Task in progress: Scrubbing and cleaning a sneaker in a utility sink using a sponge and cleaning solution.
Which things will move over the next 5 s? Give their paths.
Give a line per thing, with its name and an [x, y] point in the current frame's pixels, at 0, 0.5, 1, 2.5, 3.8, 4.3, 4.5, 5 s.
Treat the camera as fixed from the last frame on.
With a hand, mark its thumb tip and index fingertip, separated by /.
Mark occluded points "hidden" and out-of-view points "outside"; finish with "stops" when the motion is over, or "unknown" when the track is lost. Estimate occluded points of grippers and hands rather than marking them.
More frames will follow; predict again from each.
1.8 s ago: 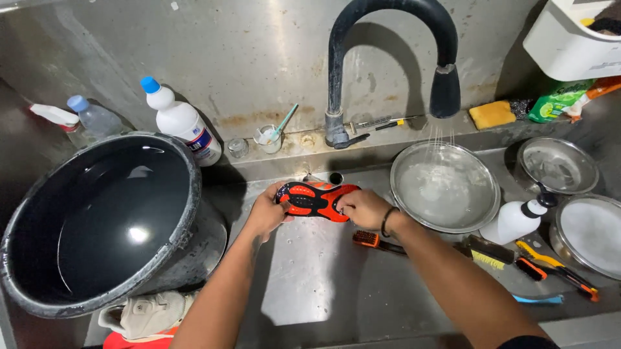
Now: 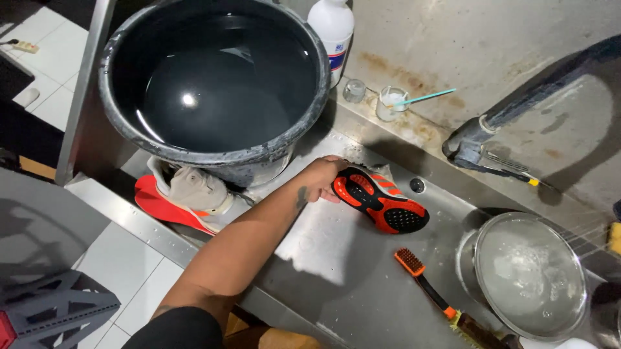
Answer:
beige sneaker with orange stripes and red-black sole: [380, 199] [374, 202] [368, 205] [372, 211] [382, 219] [375, 215] [376, 220] [394, 225]
white spray bottle with black nozzle: [568, 345] [568, 345] [568, 345] hidden [410, 310] [418, 326] [416, 317] [416, 316]
left hand: [350, 163]/[348, 167] [351, 180]/[337, 196] [341, 199]/[345, 167] [391, 202]/[394, 191] [389, 231]/[389, 235] [364, 224]/[376, 221] [378, 181]/[378, 182] [415, 206]/[408, 195]

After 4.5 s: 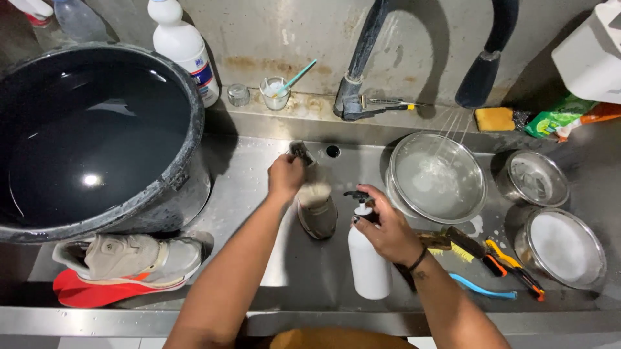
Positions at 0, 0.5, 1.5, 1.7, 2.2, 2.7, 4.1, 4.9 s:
beige sneaker with orange stripes and red-black sole: [313, 197] [324, 192] [315, 184] [313, 190] [308, 174] [295, 236] [284, 202] [292, 202]
white spray bottle with black nozzle: [369, 255] [371, 254] [383, 252] [368, 239] [456, 204] [445, 253] [512, 211] [498, 217]
left hand: [298, 163]/[300, 164] [332, 169]/[323, 162] [316, 225]/[321, 229] [323, 233]/[335, 223] [293, 205]/[300, 199] [319, 211]/[316, 192] [259, 184]/[259, 184] [268, 198]/[242, 195]
right hand: [356, 221]/[358, 189] [363, 218]/[366, 188] [358, 206]/[350, 174] [348, 193]/[336, 163] [482, 197]/[530, 157] [459, 229]/[479, 200] [540, 208]/[580, 195] unknown

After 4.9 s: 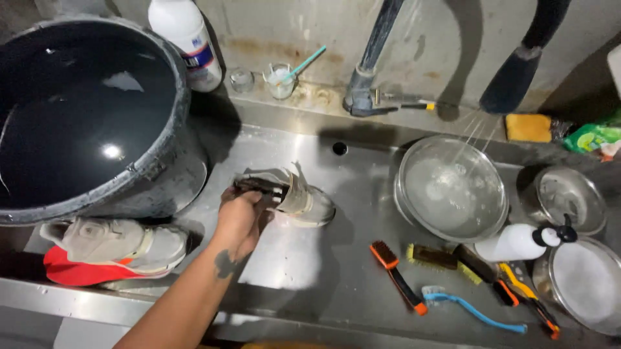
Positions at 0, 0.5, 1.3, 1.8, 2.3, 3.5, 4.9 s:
beige sneaker with orange stripes and red-black sole: [288, 200] [291, 198] [288, 197] [300, 186] [305, 194] [292, 183] [298, 187]
dark block brush with yellow bristles: [433, 256] [433, 256] [433, 256] [433, 256] [429, 254] [307, 170] [341, 157]
orange and black handled brush: [398, 278] [398, 278] [371, 252] [411, 279] [413, 287] stops
left hand: [262, 194]/[238, 187] [262, 192]/[260, 170] [280, 182]/[270, 184] [275, 173]/[284, 169] [286, 197]/[290, 178] [285, 205]/[283, 171] [298, 217]/[290, 169]

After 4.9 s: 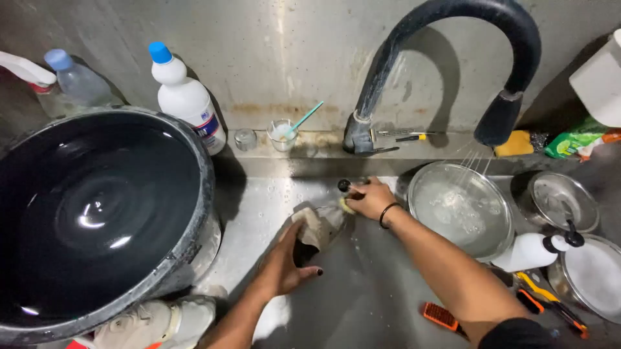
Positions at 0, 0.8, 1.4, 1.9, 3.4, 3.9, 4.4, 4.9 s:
beige sneaker with orange stripes and red-black sole: [312, 233] [309, 232] [317, 239] [319, 245] [325, 245] [320, 241] [316, 248] [321, 245]
dark block brush with yellow bristles: [351, 199] [398, 193] [344, 214] [314, 222] [363, 218] [431, 203] [325, 251] [355, 215]
left hand: [318, 264]/[301, 216] [313, 249]/[289, 214] [305, 242]/[328, 259] [326, 259]/[326, 245] [335, 261]/[322, 232] [305, 238]/[312, 239] [304, 242]/[306, 245] [302, 237]/[299, 251]
right hand: [341, 201]/[342, 187] [393, 204]/[399, 183] [337, 221]/[340, 209] [318, 227]/[314, 211] [349, 226]/[351, 210] [418, 210]/[420, 199] [319, 255]/[323, 230] [340, 225]/[343, 205]

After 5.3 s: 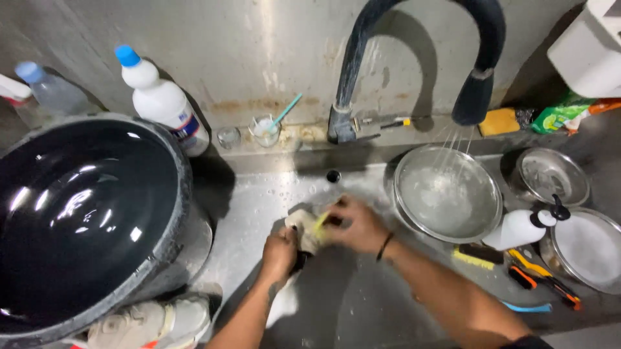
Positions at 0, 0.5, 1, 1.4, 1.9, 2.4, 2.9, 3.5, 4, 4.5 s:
beige sneaker with orange stripes and red-black sole: [303, 234] [306, 229] [309, 233] [312, 240] [292, 249] [301, 251] [291, 252] [298, 241] [300, 258] [305, 248]
dark block brush with yellow bristles: [326, 221] [338, 203] [346, 187] [410, 188] [318, 233] [347, 192] [320, 221] [361, 188] [325, 236] [340, 202]
left hand: [296, 227]/[296, 241] [293, 229]/[293, 241] [296, 234]/[299, 246] [305, 241]/[299, 249] [290, 252]/[288, 268] [287, 246]/[294, 240] [282, 239]/[289, 236] [291, 242]/[290, 241] [331, 291]/[332, 282] [319, 272]/[321, 251]
right hand: [320, 237]/[321, 219] [332, 215]/[338, 200] [340, 197]/[341, 182] [398, 198]/[406, 194] [319, 236]/[318, 219] [336, 210]/[342, 196] [320, 226]/[322, 209] [355, 195]/[360, 186] [323, 247]/[327, 232] [328, 199]/[336, 184]

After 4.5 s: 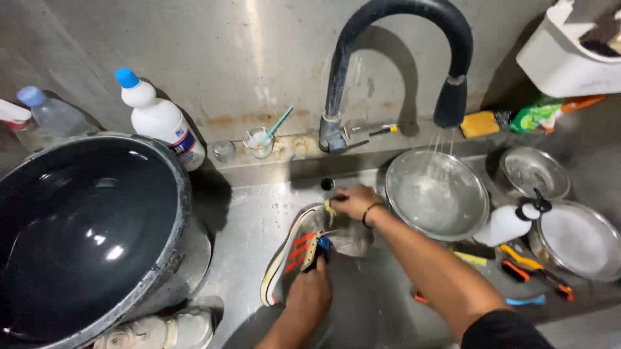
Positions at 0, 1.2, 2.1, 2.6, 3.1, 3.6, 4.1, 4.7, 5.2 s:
beige sneaker with orange stripes and red-black sole: [303, 252] [294, 245] [308, 245] [304, 241] [307, 240] [300, 245] [301, 250] [310, 237] [298, 250]
dark block brush with yellow bristles: [334, 205] [310, 204] [340, 206] [324, 212] [351, 212] [333, 226] [344, 207] [347, 211] [332, 217]
left hand: [317, 275]/[319, 254] [312, 264]/[314, 253] [307, 257]/[302, 259] [308, 256]/[302, 258] [305, 251]/[306, 239] [300, 258]/[293, 261] [298, 253]/[294, 249] [319, 240]/[317, 224] [305, 266]/[305, 236]
right hand: [322, 202]/[329, 187] [305, 204]/[307, 201] [327, 217]/[330, 199] [320, 214]/[320, 201] [346, 223]/[352, 202] [336, 239]/[332, 221] [333, 218]/[338, 202] [348, 222]/[352, 206] [326, 231]/[329, 218]

